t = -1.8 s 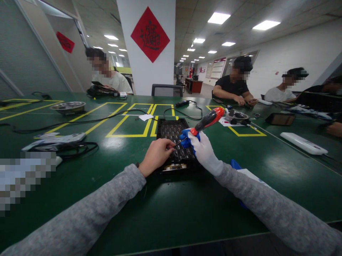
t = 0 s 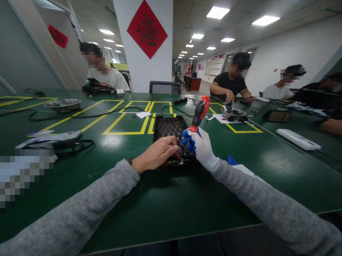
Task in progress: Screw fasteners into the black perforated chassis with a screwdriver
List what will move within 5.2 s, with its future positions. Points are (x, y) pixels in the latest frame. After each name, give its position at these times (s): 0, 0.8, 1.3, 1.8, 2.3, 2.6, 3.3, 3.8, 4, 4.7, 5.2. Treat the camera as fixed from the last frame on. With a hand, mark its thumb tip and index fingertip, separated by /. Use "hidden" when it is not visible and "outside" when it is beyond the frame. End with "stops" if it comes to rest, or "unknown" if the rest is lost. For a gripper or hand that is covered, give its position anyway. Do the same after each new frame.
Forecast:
red and black screwdriver: (196, 122) (194, 121) (187, 122) stops
left hand: (179, 147)/(181, 157) (183, 153)/(180, 153) stops
right hand: (190, 131)/(185, 134) (188, 129)/(185, 131) (184, 131)/(178, 134) stops

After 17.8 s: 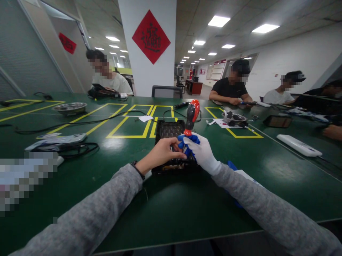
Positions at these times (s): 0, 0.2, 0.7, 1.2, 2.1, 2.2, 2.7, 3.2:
red and black screwdriver: (189, 127) (187, 129) (187, 130) (188, 129) (188, 129) (188, 129) (188, 116) (144, 129)
left hand: (187, 158)/(181, 151) (185, 159)/(182, 157) (184, 157)/(183, 157) (185, 157)/(184, 158) (184, 155)/(184, 156) (183, 154)/(184, 156) (172, 135)/(170, 146) (144, 141)/(144, 147)
right hand: (185, 138)/(182, 138) (183, 140)/(181, 140) (183, 140)/(184, 141) (184, 138)/(183, 140) (184, 139)/(181, 139) (184, 138)/(181, 139) (192, 128)/(184, 125) (204, 117)/(200, 117)

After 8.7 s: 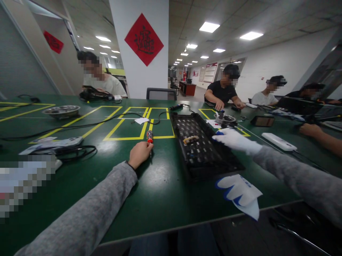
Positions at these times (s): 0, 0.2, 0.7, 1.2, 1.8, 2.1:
red and black screwdriver: (150, 139) (143, 135) (184, 121) (185, 127) (188, 135) (189, 139)
black perforated chassis: (201, 146) (175, 152) stops
small gold metal component: (191, 140) (191, 140) (191, 140) (191, 140) (167, 145) (168, 166)
left hand: (152, 144)/(150, 152) (146, 140)/(146, 149) (172, 135)/(170, 141) unknown
right hand: (214, 137)/(217, 140) (188, 144)/(192, 148) (178, 120)/(178, 127) (183, 135)/(187, 134) (171, 143)/(169, 144) (172, 164)/(171, 163)

